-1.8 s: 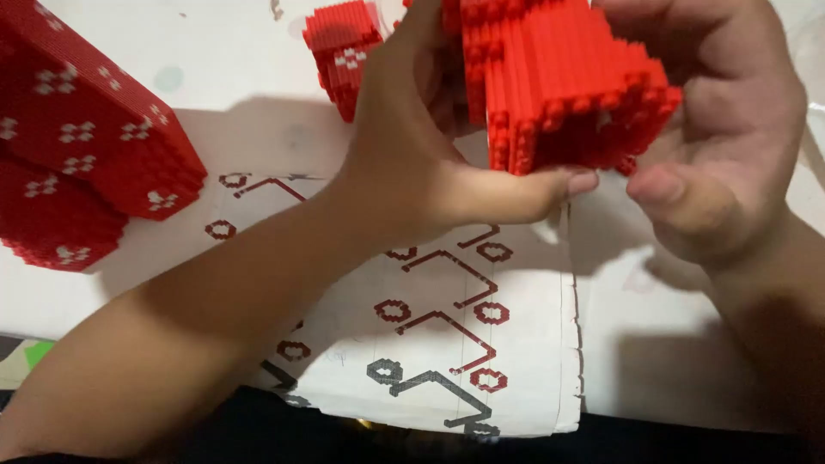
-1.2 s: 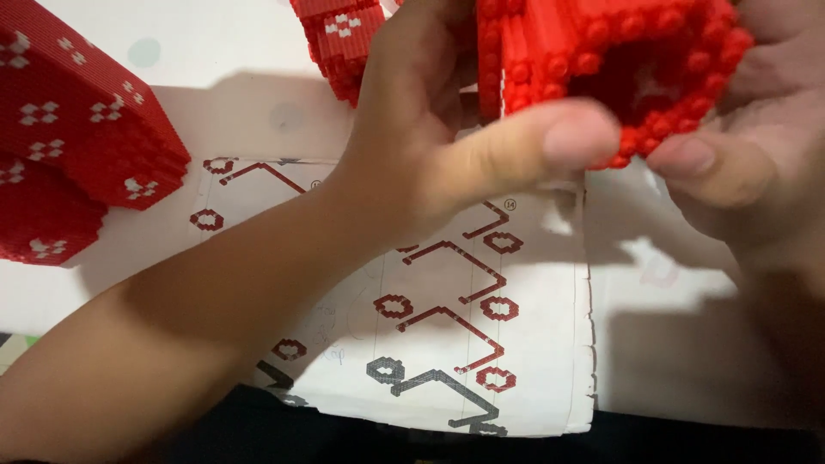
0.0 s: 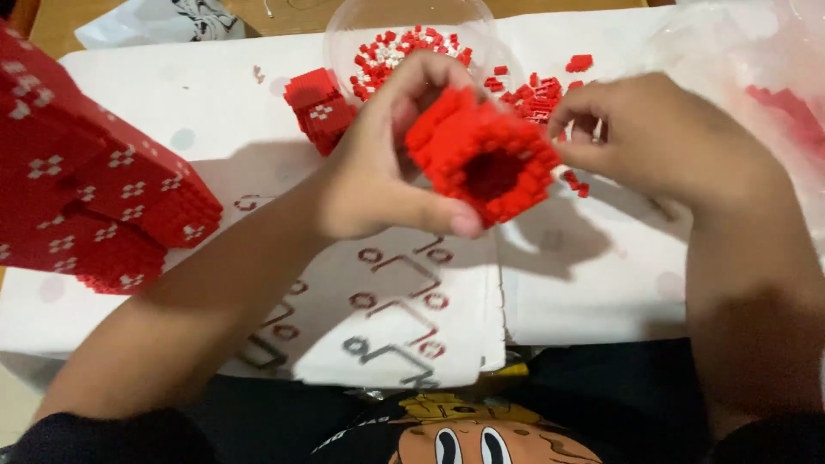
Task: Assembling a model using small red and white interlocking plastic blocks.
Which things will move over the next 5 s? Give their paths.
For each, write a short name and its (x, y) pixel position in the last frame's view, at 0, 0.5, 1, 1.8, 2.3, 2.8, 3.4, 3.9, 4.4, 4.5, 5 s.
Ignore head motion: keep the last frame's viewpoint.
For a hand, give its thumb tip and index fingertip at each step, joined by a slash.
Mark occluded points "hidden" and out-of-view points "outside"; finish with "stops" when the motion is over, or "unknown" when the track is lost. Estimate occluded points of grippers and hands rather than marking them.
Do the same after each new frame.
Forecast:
hollow red block assembly: (483, 155) (447, 113) (457, 165) (446, 169) (437, 176) (447, 192) (445, 192) (434, 167) (435, 172) (436, 169) (434, 159)
small red brick: hidden hidden hidden hidden hidden (532, 147) (536, 172) (573, 178) hidden hidden hidden
left hand: (474, 228)/(463, 105) (459, 156)/(455, 97) (468, 230)/(464, 134) (483, 227)/(472, 148) (472, 232)/(451, 141) (467, 247)/(465, 156) (460, 240)/(464, 166) (461, 210)/(455, 132) (458, 218)/(459, 131) (459, 216)/(460, 128) (453, 199)/(451, 122)
right hand: (556, 151)/(560, 153) (438, 299)/(483, 255) (457, 264)/(493, 237) (466, 269)/(479, 220) (526, 142)/(535, 114) (528, 146)/(541, 135) (528, 172)/(546, 162) (586, 184)/(593, 168) (553, 163)/(546, 149) (546, 171)/(545, 148) (553, 154)/(550, 148)

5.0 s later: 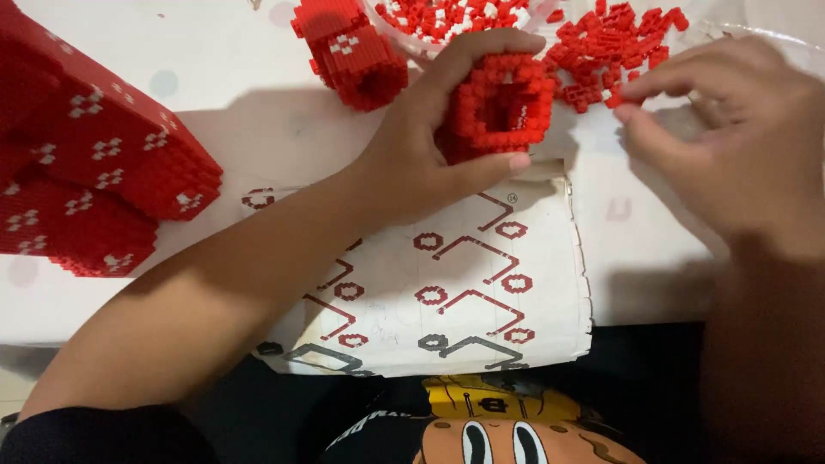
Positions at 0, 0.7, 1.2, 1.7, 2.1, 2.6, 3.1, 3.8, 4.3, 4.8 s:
hollow red block assembly: (503, 106) (493, 104) (501, 132) (493, 123) (499, 127) (503, 148) (498, 162) stops
small red brick: (614, 99) (503, 86) (508, 77) (502, 82) (508, 93) (517, 109) (508, 123) (506, 117) stops
left hand: (523, 160)/(532, 52) (519, 158)/(522, 46) (533, 184)/(534, 72) (530, 179)/(533, 60) (514, 132)/(549, 69) (521, 224)/(540, 116) (510, 246)/(502, 159) (521, 224)/(506, 151) stops
right hand: (628, 102)/(628, 94) (508, 77)/(519, 68) (502, 81)/(507, 81) (500, 101)/(506, 89) (509, 99)/(519, 89) (509, 108)/(522, 81) (505, 135)/(526, 124) (504, 136)/(520, 119) (507, 135)/(523, 119) (505, 128)/(515, 119)

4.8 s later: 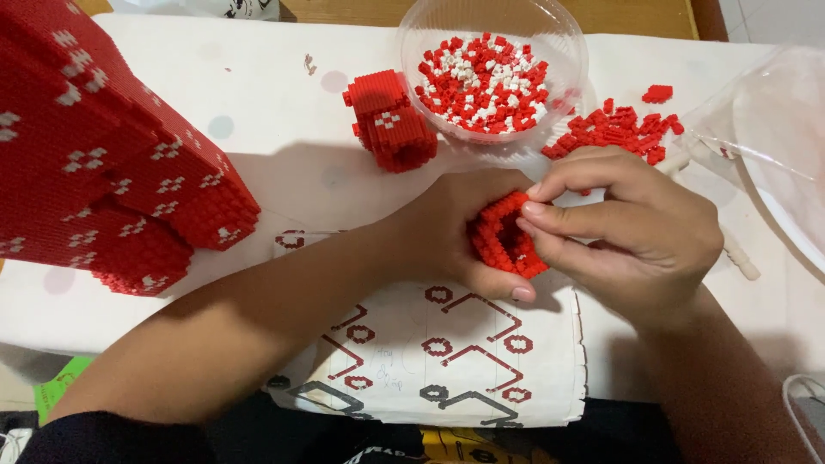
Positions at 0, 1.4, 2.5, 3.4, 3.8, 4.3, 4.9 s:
hollow red block assembly: (509, 236) (462, 163) (534, 251) (537, 227) stops
small red brick: (522, 204) (509, 239) (620, 231) (591, 216) (585, 208) stops
left hand: (528, 300)/(520, 231) (439, 118)/(483, 130) (524, 318)/(559, 220) (555, 295)/(561, 174) (556, 280)/(561, 176) stops
right hand: (520, 214)/(529, 210) (505, 278)/(499, 254) (608, 244)/(637, 225) (578, 222)/(621, 210) (566, 212)/(603, 206) (566, 215)/(597, 218) (570, 211)/(595, 214)

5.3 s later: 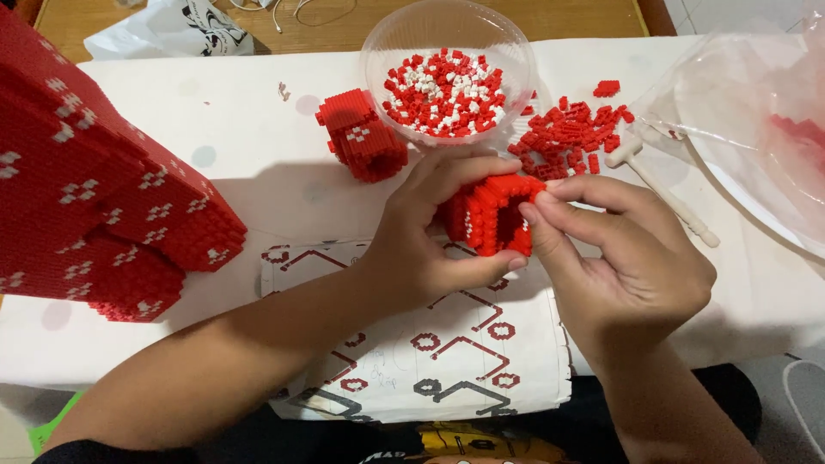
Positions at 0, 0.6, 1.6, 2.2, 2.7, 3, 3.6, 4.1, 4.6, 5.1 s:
hollow red block assembly: (494, 214) (496, 213) (498, 248) (505, 197) (510, 191) (494, 178) (446, 162) (470, 211) (477, 214) (481, 219)
left hand: (522, 264)/(512, 168) (530, 271)/(509, 175) (529, 314)/(526, 232) (486, 231)/(498, 148) (496, 232)/(494, 166) (486, 211)/(496, 160) (428, 169)/(481, 157) (473, 222)/(487, 213) (482, 233)/(492, 222) (486, 231)/(502, 221)
right hand: (530, 200)/(545, 202) (532, 264)/(564, 206) (538, 322)/(550, 266) (538, 211)/(534, 189) (545, 168)/(522, 173) (538, 183)/(533, 148) (644, 117)/(634, 133) (751, 32)/(722, 57) (560, 41)/(540, 49) (500, 105)/(508, 111)

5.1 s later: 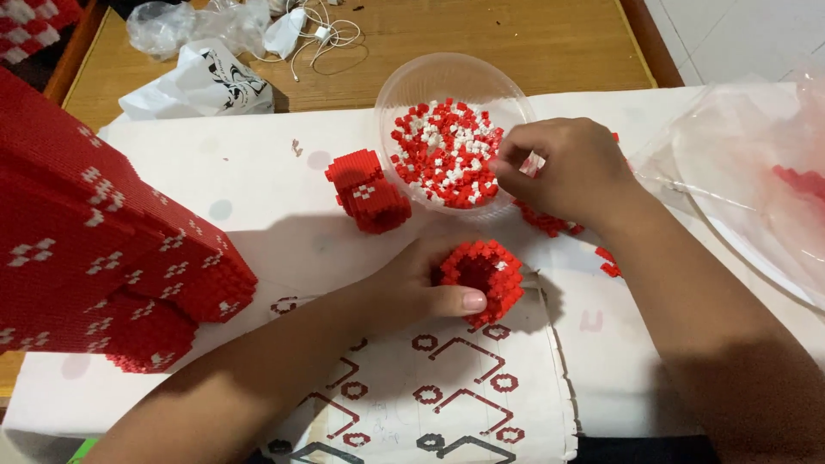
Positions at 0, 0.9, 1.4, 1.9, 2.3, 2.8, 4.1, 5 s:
hollow red block assembly: (481, 281) (481, 280) (484, 293) (469, 300) (452, 264) (461, 269) (504, 303) (501, 297)
tiny red block: hidden hidden (496, 152) (537, 225) (513, 337) (510, 337) (558, 326) (559, 310)
left hand: (484, 296)/(502, 281) (485, 294)/(511, 269) (480, 337)/(491, 269) (462, 301)/(502, 282) (412, 263)/(497, 232) (418, 278)/(499, 237) (498, 310)/(514, 296) (508, 308)/(501, 303)
right hand: (501, 165)/(508, 170) (500, 181)/(490, 181) (497, 155)/(501, 152) (534, 221)/(556, 216) (513, 360)/(507, 331) (514, 349)/(508, 328) (554, 321)/(578, 326) (580, 305)/(574, 297)

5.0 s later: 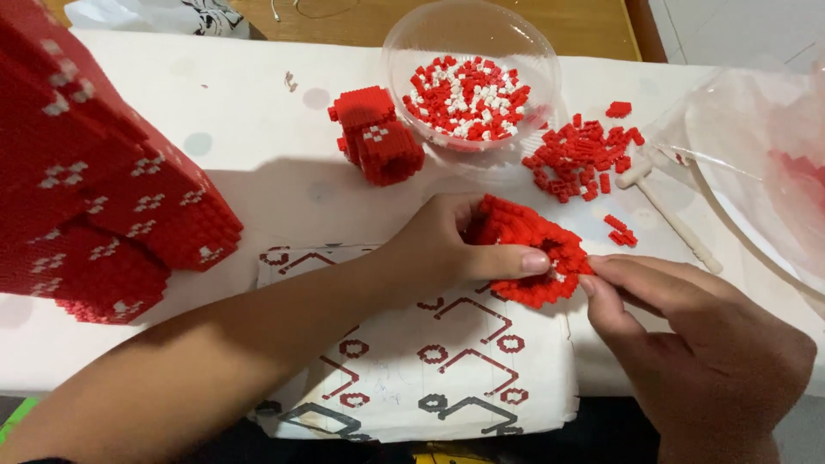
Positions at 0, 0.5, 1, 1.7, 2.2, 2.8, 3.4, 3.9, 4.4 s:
hollow red block assembly: (531, 251) (527, 249) (523, 248) (526, 249) (532, 267) (537, 256) (519, 222) (499, 217) (496, 199)
narrow red brick: (615, 223) (615, 223) (615, 223) (615, 223) (615, 223) (615, 223) (615, 223) (614, 223) (589, 219)
left hand: (541, 261)/(527, 258) (543, 257)/(518, 260) (544, 259)/(523, 263) (548, 268)/(524, 256) (525, 371)/(552, 198) (527, 353)/(549, 185) (527, 270)/(524, 203) (518, 257)/(512, 189) (515, 234)/(511, 174)
right hand: (608, 264)/(604, 255) (598, 261)/(602, 253) (601, 263)/(603, 251) (597, 269)/(602, 261) (579, 331)/(606, 301) (574, 338)/(603, 255) (633, 229)/(633, 207) (610, 236)/(614, 221) (598, 229)/(598, 227)

